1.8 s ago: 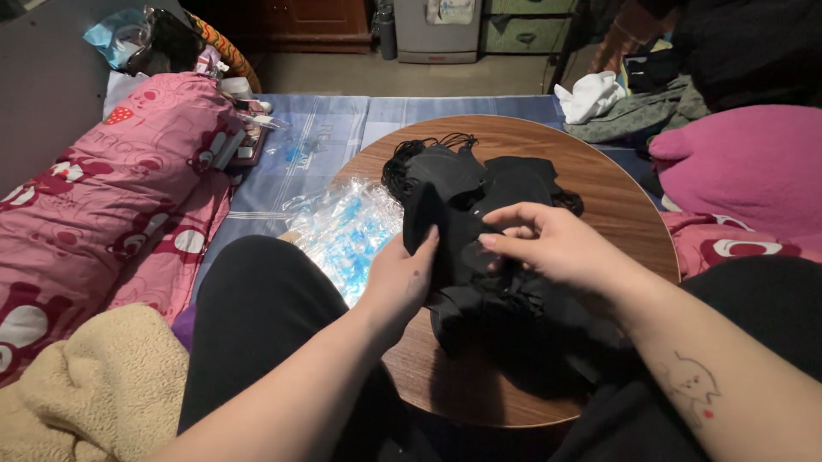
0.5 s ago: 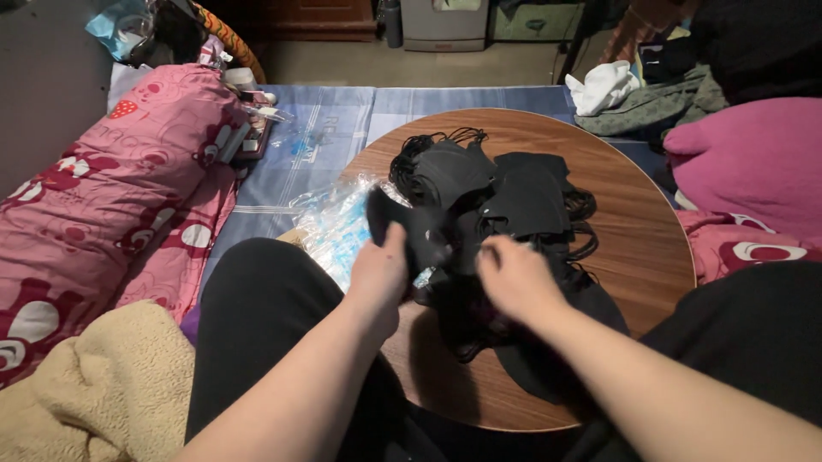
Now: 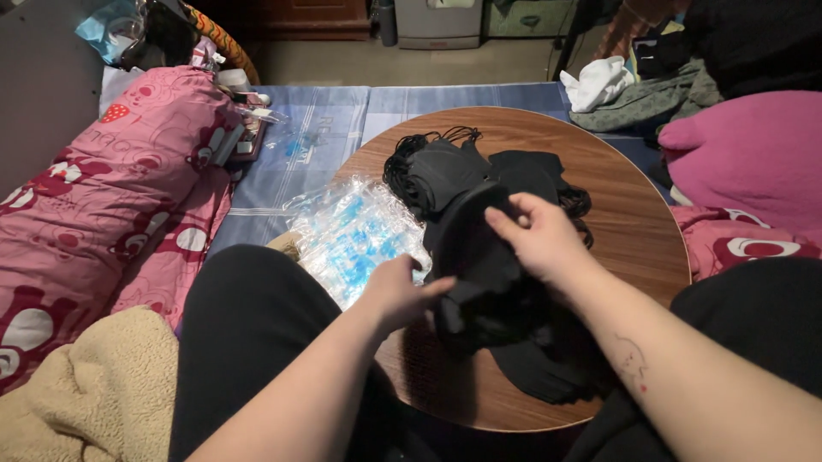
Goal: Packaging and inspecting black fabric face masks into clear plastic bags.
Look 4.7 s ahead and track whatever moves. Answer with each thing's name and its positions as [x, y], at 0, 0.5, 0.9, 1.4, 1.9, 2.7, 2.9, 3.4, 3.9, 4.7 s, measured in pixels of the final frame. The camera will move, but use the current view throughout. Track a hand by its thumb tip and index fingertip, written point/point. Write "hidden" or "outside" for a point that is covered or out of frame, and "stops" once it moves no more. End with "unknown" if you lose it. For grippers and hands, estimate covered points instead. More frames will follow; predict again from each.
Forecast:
stack of black face masks: [475, 250] [477, 229] [476, 235] [452, 289] [469, 259] [464, 258] [463, 258] [465, 281] [467, 290] [483, 262]
clear plastic bag with blue print: [357, 239] [363, 237] [361, 235] [435, 214] [483, 213] [451, 199] [450, 200] [454, 211] [446, 209] [444, 192]
left hand: [456, 285]/[418, 277] [388, 296]/[382, 281] [388, 294]/[388, 290] [425, 262]/[425, 253] [440, 252]/[434, 249] [410, 235]/[345, 202] [414, 232]/[374, 194] [412, 214]/[402, 202] [383, 207]/[383, 211] [338, 190]/[352, 196]
right hand: [484, 217]/[492, 211] [492, 199]/[496, 197] [489, 206]/[492, 205] [454, 245]/[451, 247] [477, 219]/[490, 223] [477, 220]/[475, 229] [479, 219]/[475, 229] [463, 238]/[461, 244] [464, 249]/[464, 253] [479, 231]/[484, 222]

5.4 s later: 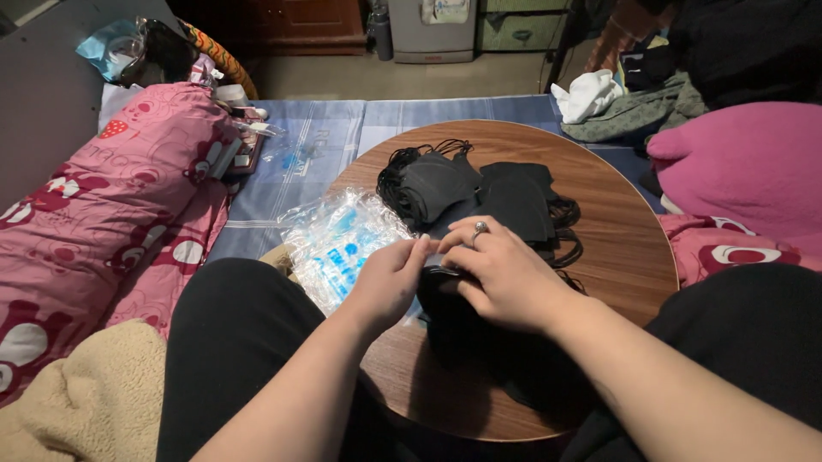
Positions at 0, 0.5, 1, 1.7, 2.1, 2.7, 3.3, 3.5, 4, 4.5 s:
stack of black face masks: [452, 293] [448, 291] [448, 294] [454, 299] [461, 290] [480, 285] [487, 283] [490, 298] [481, 270] [477, 273]
clear plastic bag with blue print: [439, 244] [444, 235] [448, 235] [452, 242] [466, 237] [473, 236] [482, 235] [494, 242] [463, 231] [470, 251]
left hand: [430, 239]/[437, 250] [414, 220]/[432, 244] [413, 220]/[436, 248] [432, 232]/[441, 251] [438, 230]/[449, 228] [454, 241]/[467, 233] [460, 244]/[472, 238] [461, 244]/[479, 244] [454, 241]/[468, 234] [447, 233]/[462, 227]
right hand: [457, 283]/[453, 271] [455, 283]/[448, 271] [456, 284]/[447, 273] [453, 278]/[457, 268] [463, 247]/[467, 246] [475, 230]/[471, 247] [483, 236]/[479, 250] [475, 256]/[474, 262] [491, 223]/[486, 241] [489, 226]/[484, 239]

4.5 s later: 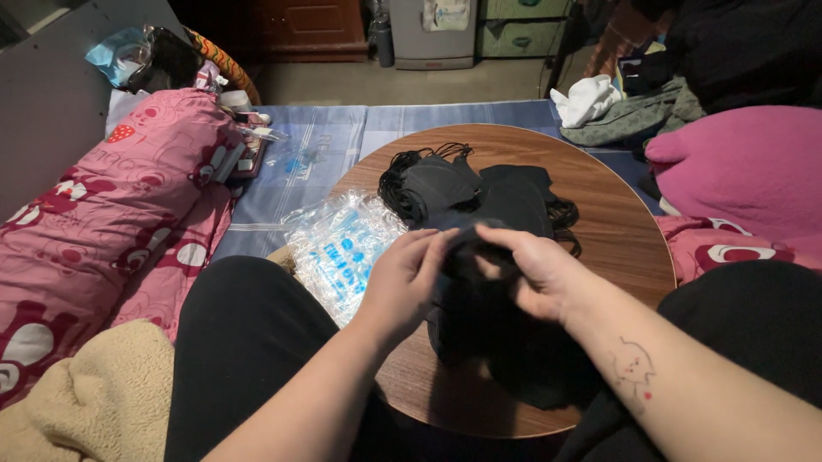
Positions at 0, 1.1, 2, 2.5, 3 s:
stack of black face masks: [475, 276] [466, 240] [407, 213] [474, 230] [428, 234]
clear plastic bag with blue print: [469, 254] [485, 242] [417, 214] [481, 223] [431, 234]
left hand: [445, 237]/[460, 230] [421, 240]/[403, 237] [385, 214]/[409, 224] [424, 224]/[436, 228] [406, 211]/[411, 217]
right hand: [487, 230]/[483, 243] [503, 215]/[504, 222] [499, 248]/[481, 219] [505, 200]/[513, 198] [488, 225]/[490, 230]

